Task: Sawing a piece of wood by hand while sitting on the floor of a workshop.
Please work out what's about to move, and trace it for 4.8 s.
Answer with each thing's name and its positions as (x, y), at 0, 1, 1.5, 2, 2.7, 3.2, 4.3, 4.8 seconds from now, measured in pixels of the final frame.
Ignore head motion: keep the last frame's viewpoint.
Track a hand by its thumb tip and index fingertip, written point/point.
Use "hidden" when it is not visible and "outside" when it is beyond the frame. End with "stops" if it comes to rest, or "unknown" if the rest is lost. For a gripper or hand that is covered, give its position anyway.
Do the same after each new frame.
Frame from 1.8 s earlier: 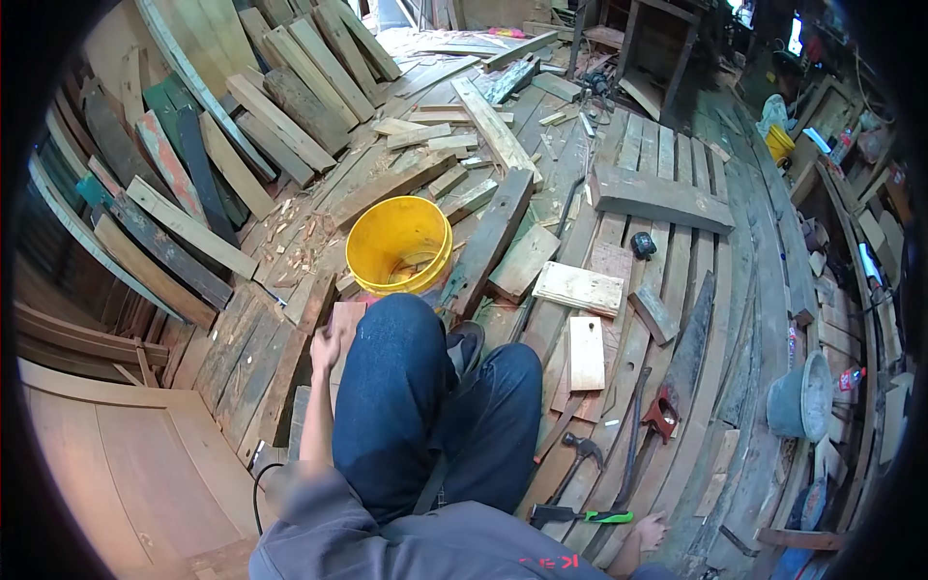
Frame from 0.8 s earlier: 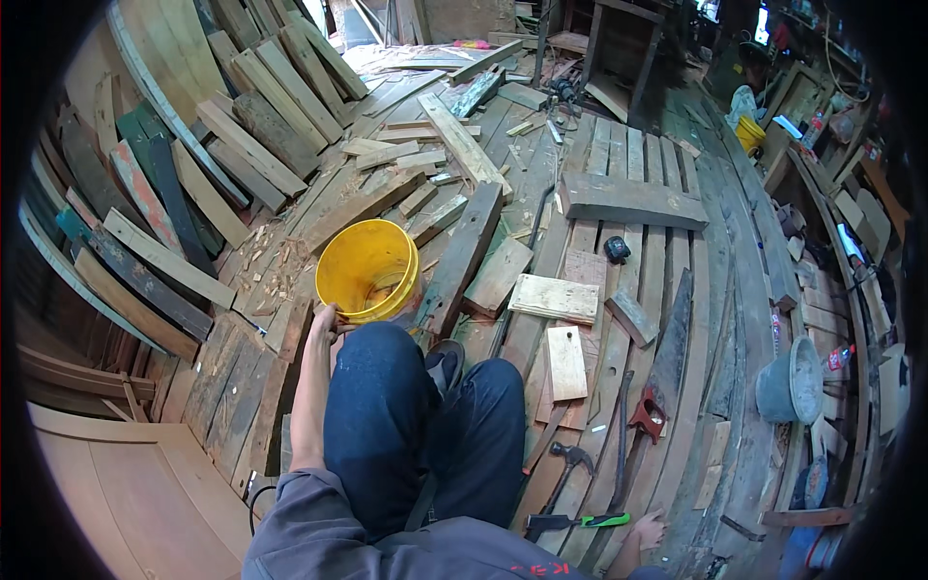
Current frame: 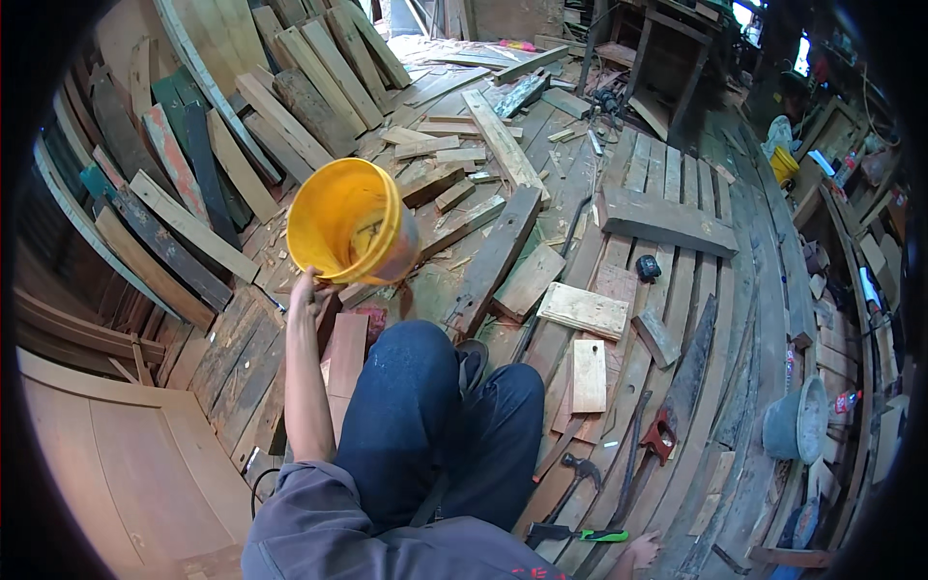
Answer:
yellow plastic bucket: (351, 225) (231, 360) (238, 321) (291, 260) (394, 267) (411, 276) (408, 294) (408, 294)
left hand: (318, 270)/(323, 268) (225, 371)/(227, 376) (226, 346)/(229, 353) (260, 289)/(252, 283) (343, 288)/(347, 287) (364, 299)/(364, 294) (423, 303)/(424, 295) (424, 309)/(425, 284)
right hand: (661, 530)/(661, 546) (662, 533)/(667, 549) (661, 532)/(663, 549) (662, 534)/(664, 550) (657, 530)/(659, 547) (669, 536)/(668, 550) (678, 547)/(677, 561) (679, 546)/(678, 559)

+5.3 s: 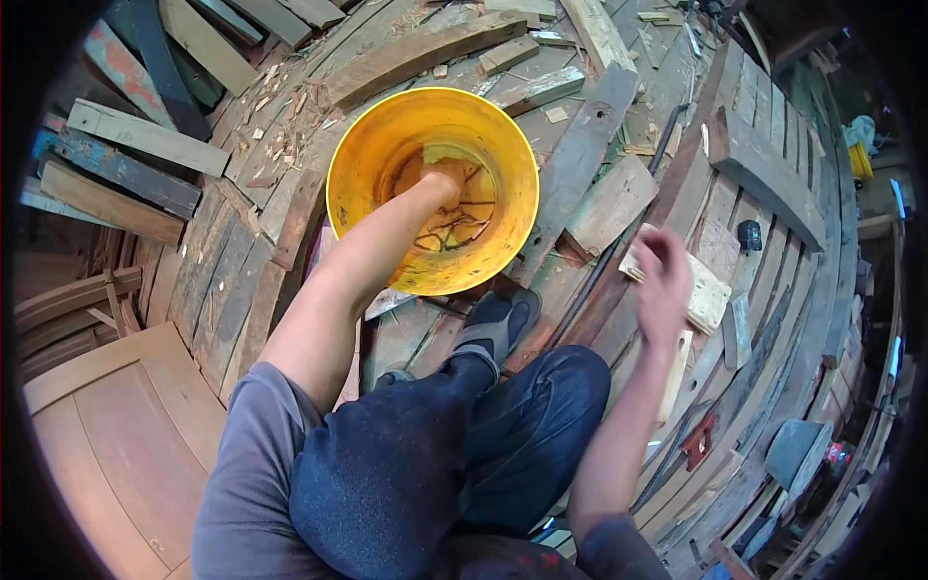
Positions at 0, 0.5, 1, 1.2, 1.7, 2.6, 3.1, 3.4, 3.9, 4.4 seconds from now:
yellow plastic bucket: (432, 191) (432, 196) (426, 199) (428, 200) (435, 198) (424, 201) stops
bunch of rusty nails: (455, 225) (459, 223) (472, 221) (470, 221) (455, 223) (468, 225) (470, 218) (464, 201) stops
left hand: (450, 205)/(456, 176) (462, 211)/(474, 188) (471, 233)/(472, 219) (477, 227)/(478, 212) (485, 209)/(477, 198) (473, 202)/(466, 201) (461, 236)/(469, 219) (461, 234)/(470, 219) (470, 237)/(468, 223) (465, 217)/(464, 209)
right hand: (637, 246)/(646, 235) (528, 203)/(546, 190) (529, 203)/(541, 186) (529, 203)/(545, 181) (532, 200)/(544, 185) (525, 203)/(539, 187) stops

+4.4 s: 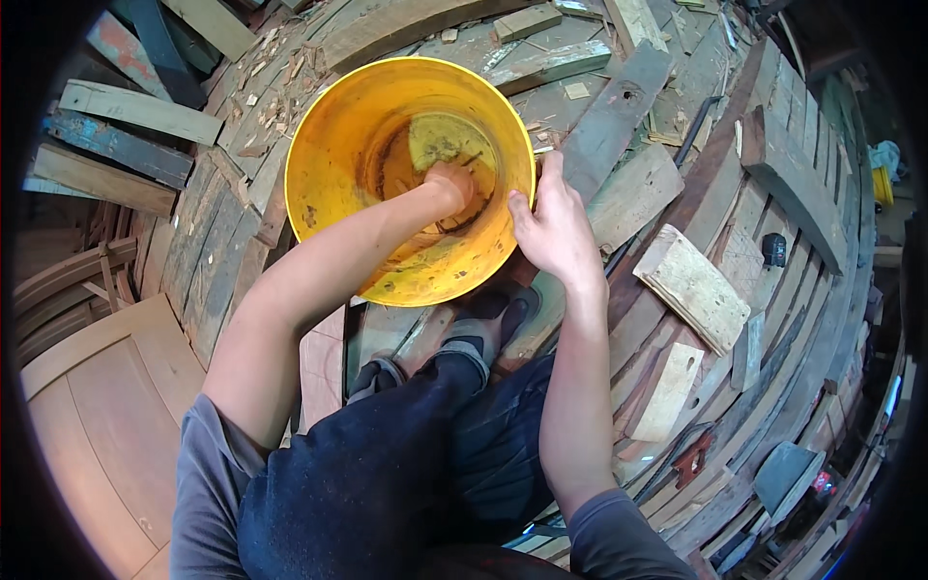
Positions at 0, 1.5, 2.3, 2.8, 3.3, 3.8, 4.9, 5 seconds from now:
yellow plastic bucket: (410, 181) (409, 183) (375, 195) (418, 208) (595, 89) (718, 155) (720, 166) (722, 167)
bunch of rusty nails: (458, 188) (463, 190) (416, 201) (425, 267) hidden hidden hidden hidden
left hand: (462, 197)/(462, 189) (473, 207)/(468, 197) (418, 206)/(405, 194) (424, 278)/(414, 261) (269, 119)/(263, 143) (371, 144)/(364, 160) (811, 247)/(782, 207) (808, 225)/(774, 185)
right hand: (519, 190)/(540, 170) (514, 195)/(538, 178) (469, 196)/(486, 166) (531, 167)/(540, 151) (697, 192)/(692, 186) (771, 273)/(765, 267) (760, 292)/(757, 295) (760, 292)/(758, 296)

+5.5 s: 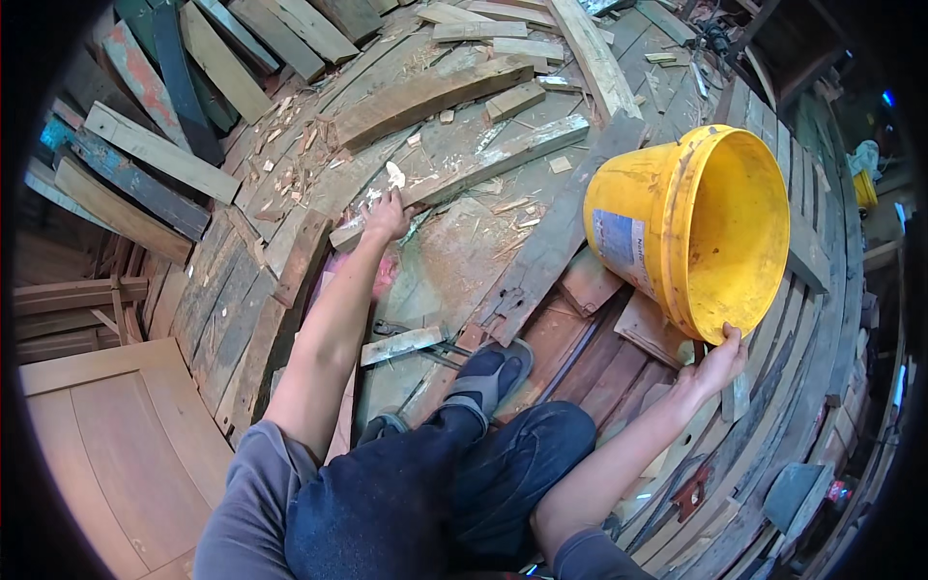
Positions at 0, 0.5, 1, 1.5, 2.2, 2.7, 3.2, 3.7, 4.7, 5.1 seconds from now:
long weathered wooden beam: (464, 173) (490, 179) (499, 182) (496, 181) (495, 189) (547, 20) (698, 421) (635, 426) (625, 414) (640, 417)
hand saw with red handle: (718, 457) (718, 457) (718, 457) (718, 457) (718, 457) (718, 457) (718, 457) (718, 457) (749, 447) (769, 556)
left hand: (411, 209)/(393, 187) (437, 249)/(417, 213) (439, 246)/(420, 214) (436, 246)/(414, 210) (429, 241)/(406, 210) (392, 169)/(358, 130) (557, 347)/(610, 325) (596, 370)/(636, 356) (612, 377)/(635, 370) (613, 377)/(638, 366)
right hand: (731, 325)/(732, 325) (732, 326)/(734, 322) (736, 324)/(733, 322) (736, 315)/(727, 315) (748, 353)/(745, 355) (773, 377)/(773, 374) (640, 519)/(643, 519) (585, 556)/(586, 559) (706, 469)/(706, 469) (715, 569)/(715, 561)

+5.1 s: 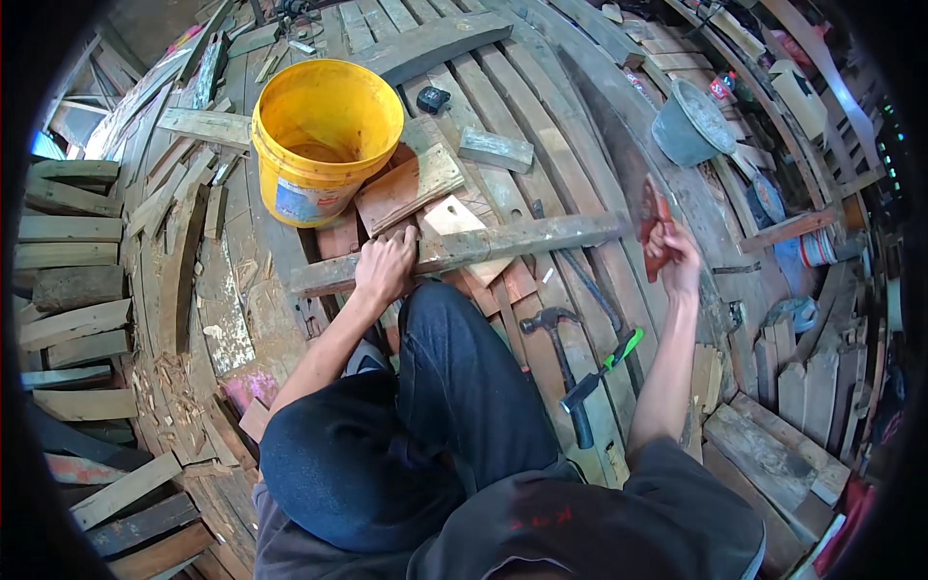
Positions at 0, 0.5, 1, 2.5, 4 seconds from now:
long weathered wooden beam: (461, 251) (477, 248) (477, 246) (463, 221) (459, 224)
hand saw with red handle: (626, 167) (559, 240) (517, 274) (504, 252) (487, 240)
left hand: (403, 259)/(407, 233) (402, 280)/(407, 236) (432, 286)/(430, 235) (438, 254)/(421, 207) (414, 229)/(413, 212)
right hand: (668, 236)/(661, 232) (617, 343)/(615, 342) (556, 377)/(554, 379) (545, 353)/(547, 359) (518, 346)/(529, 351)

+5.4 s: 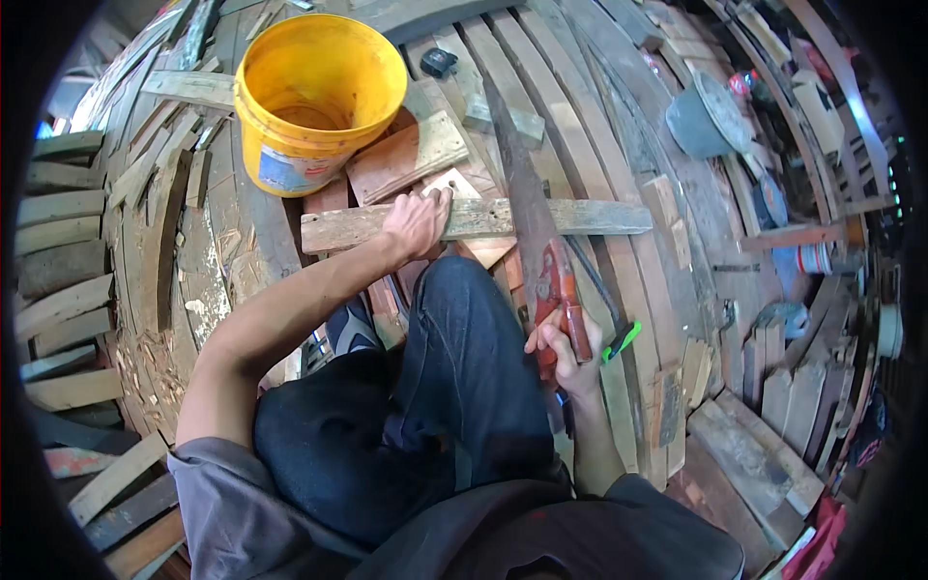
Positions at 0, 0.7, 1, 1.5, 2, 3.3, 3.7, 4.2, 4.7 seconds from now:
long weathered wooden beam: (478, 219) (485, 221) (488, 221) (484, 214) (481, 208) stops
hand saw with red handle: (531, 217) (530, 222) (529, 224) (537, 247) (540, 240) (537, 227) (530, 216) (536, 229) (540, 238)
left hand: (442, 214)/(439, 188) (481, 244)/(470, 188) (481, 244)/(471, 190) (480, 237)/(462, 184) (476, 231)/(455, 180) (476, 231)/(450, 179) (480, 231)/(451, 182) stops
right hand: (547, 322)/(554, 332) (538, 337)/(547, 345) (534, 331)/(542, 338) (566, 365)/(572, 370) (574, 351)/(578, 356) (574, 338)/(583, 344) (560, 322)/(569, 329) (573, 344)/(582, 350) (577, 354)/(589, 360)

